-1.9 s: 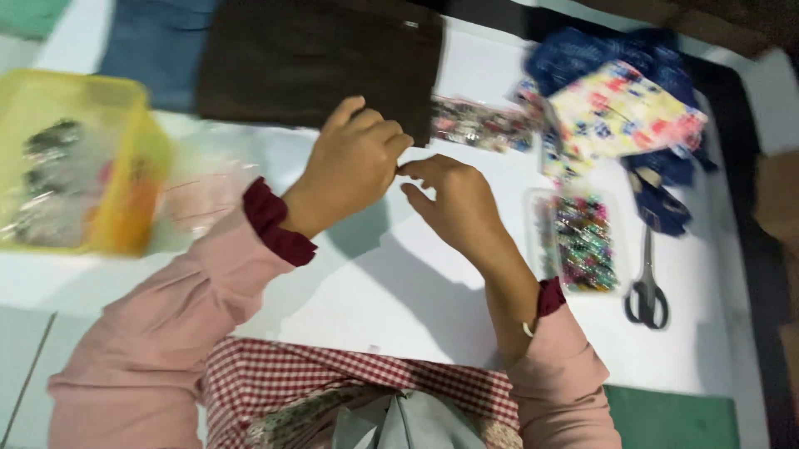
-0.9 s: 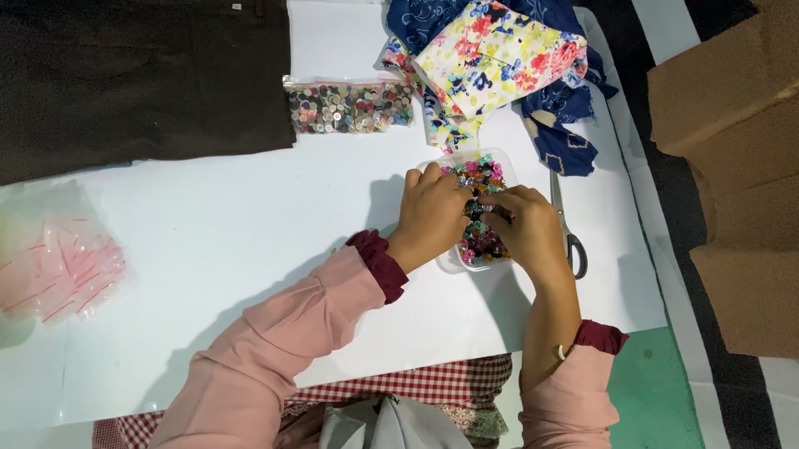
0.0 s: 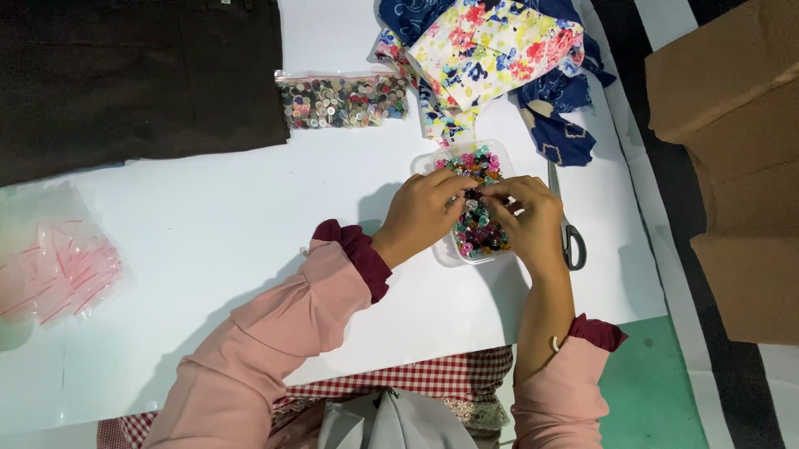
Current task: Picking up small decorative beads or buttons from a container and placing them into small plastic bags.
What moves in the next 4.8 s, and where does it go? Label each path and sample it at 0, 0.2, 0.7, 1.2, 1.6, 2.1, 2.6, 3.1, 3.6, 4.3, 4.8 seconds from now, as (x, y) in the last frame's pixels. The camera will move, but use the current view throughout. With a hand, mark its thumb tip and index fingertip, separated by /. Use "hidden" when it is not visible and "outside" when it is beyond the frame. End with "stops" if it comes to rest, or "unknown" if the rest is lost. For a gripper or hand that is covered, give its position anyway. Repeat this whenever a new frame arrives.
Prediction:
small silver button: hidden hidden (448, 187) (344, 181) (323, 184) (322, 185) (321, 186) (321, 186) hidden hidden hidden
small silver button: hidden hidden (456, 216) (363, 198) (334, 185) (333, 185) (332, 185) (332, 185) hidden hidden hidden
small silver button: hidden hidden hidden hidden hidden hidden hidden hidden (398, 192) (323, 188) hidden
small silver button: hidden hidden hidden hidden hidden hidden hidden (475, 201) (424, 188) (333, 186) hidden
left hand: (459, 197)/(474, 184) (456, 200)/(472, 186) (439, 195)/(450, 183) (341, 193)/(350, 177) (322, 189)/(326, 175) (353, 192)/(360, 185) (451, 212)/(452, 209) (463, 201)/(454, 204) (391, 196)/(395, 193) (317, 197)/(319, 187) (345, 203)/(349, 191)
right hand: (486, 199)/(485, 192) (470, 206)/(474, 193) (461, 218)/(463, 212) (370, 202)/(371, 197) (348, 188)/(346, 182) (438, 184)/(426, 172) (474, 215)/(476, 202) (481, 201)/(480, 195) (428, 190)/(426, 183) (344, 193)/(339, 186) (415, 177)/(405, 166)

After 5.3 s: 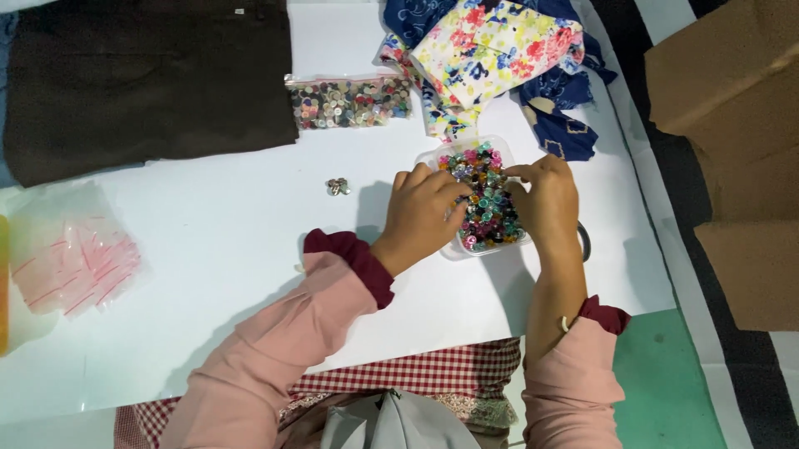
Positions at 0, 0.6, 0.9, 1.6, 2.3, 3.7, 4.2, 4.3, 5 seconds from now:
small silver button: hidden hidden hidden (468, 189) (333, 198) hidden hidden hidden hidden
small silver button: hidden hidden hidden (488, 179) (346, 193) hidden hidden hidden hidden
left hand: (462, 203)/(467, 194) (485, 199)/(487, 189) (485, 193)/(483, 187) (465, 194)/(462, 188) (329, 201)/(328, 201) (459, 217)/(464, 207) (476, 217)/(481, 203) stops
right hand: (516, 185)/(511, 172) (506, 192)/(510, 185) (505, 197)/(511, 191) (492, 182)/(499, 182) (354, 193)/(355, 188) (509, 236)/(504, 214) (500, 214)/(495, 201) (501, 211)/(494, 200) (504, 205)/(497, 199)

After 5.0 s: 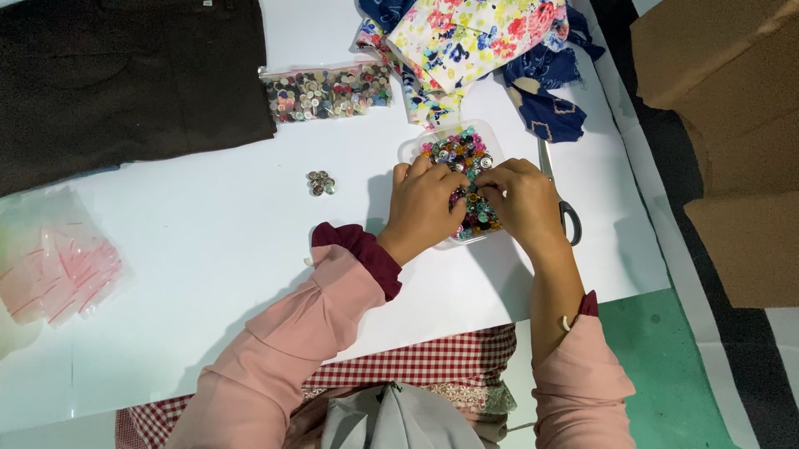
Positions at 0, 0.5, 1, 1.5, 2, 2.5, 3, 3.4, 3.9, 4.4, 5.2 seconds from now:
small clear zip bag: hidden hidden hidden hidden hidden hidden hidden (16, 316) (115, 258) (242, 162) (260, 183)
small silver button: hidden hidden (401, 181) (326, 193) (323, 195) hidden hidden hidden hidden hidden hidden
left hand: (460, 200)/(464, 186) (467, 194)/(468, 191) (376, 197)/(375, 194) (313, 203)/(313, 193) (304, 198)/(300, 188) (152, 241)/(137, 228) (41, 313)/outside (24, 320)/outside (89, 248)/(82, 245) (246, 159)/(232, 163) (290, 190)/(262, 154)
right hand: (488, 190)/(480, 184) (494, 184)/(491, 162) (409, 183)/(408, 173) (343, 196)/(334, 195) (364, 198)/(358, 197) (453, 177)/(442, 166) (143, 264)/(129, 256) (19, 306)/(18, 303) (126, 233)/(123, 229) (251, 156)/(243, 144) (265, 188)/(262, 169)

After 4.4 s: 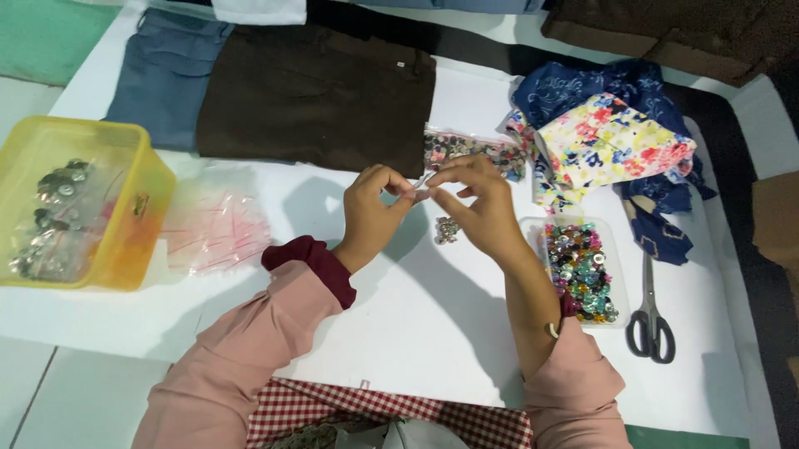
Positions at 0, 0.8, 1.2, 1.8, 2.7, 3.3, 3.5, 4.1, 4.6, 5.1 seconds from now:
small clear zip bag: (417, 195) (413, 214) stops
left hand: (413, 192)/(407, 193) (431, 227)/(427, 192) (437, 222)/(422, 190) (439, 226)/(425, 193) (438, 224)/(417, 189) stops
right hand: (431, 193)/(430, 182) (419, 220)/(420, 204) (460, 204)/(455, 197) (446, 219)/(444, 215) (434, 201)/(430, 190) (468, 228)/(442, 206) (461, 230)/(440, 210) (446, 200)/(440, 185) (432, 210)/(420, 187) (440, 237)/(438, 223)

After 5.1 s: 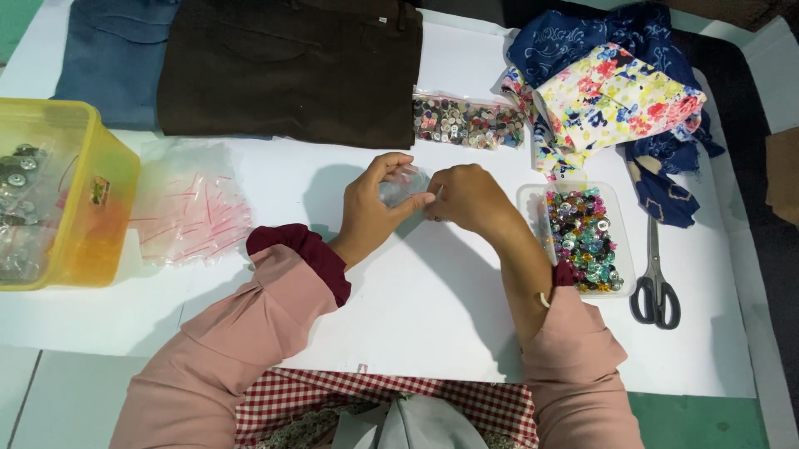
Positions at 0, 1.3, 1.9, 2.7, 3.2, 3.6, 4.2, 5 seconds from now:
small clear zip bag: (402, 186) (399, 186) (401, 186) (402, 185) (403, 185) (402, 182) (327, 216) outside
left hand: (432, 197)/(409, 162) (432, 197)/(407, 164) (431, 195)/(408, 162) (434, 198)/(408, 160) (434, 198)/(410, 163) (405, 175)/(409, 151) (336, 207)/(341, 200) outside
right hand: (434, 212)/(430, 198) (428, 168)/(423, 159) (444, 225)/(435, 209) (418, 172)/(416, 159) (436, 170)/(411, 166) (414, 180)/(410, 172) (328, 200)/(322, 174) outside

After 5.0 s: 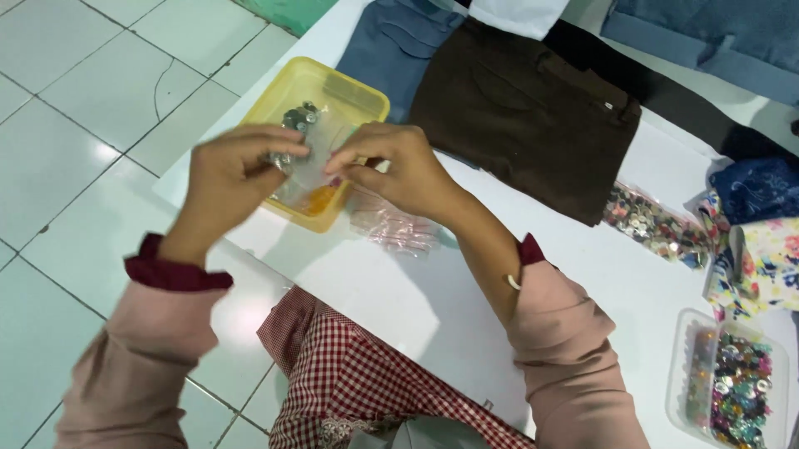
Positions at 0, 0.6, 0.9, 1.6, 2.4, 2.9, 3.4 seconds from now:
left hand: (283, 170)/(300, 150) (274, 102)/(298, 95) (298, 124)/(295, 130) (306, 93)/(317, 109) (725, 381)/(735, 375) (726, 381)/(744, 366) (744, 390)/(753, 380)
right hand: (335, 173)/(325, 169) (347, 114)/(340, 131) (333, 113)/(335, 127) (431, 116)/(394, 94) outside (758, 416)/(774, 385) (760, 410)/(768, 385)

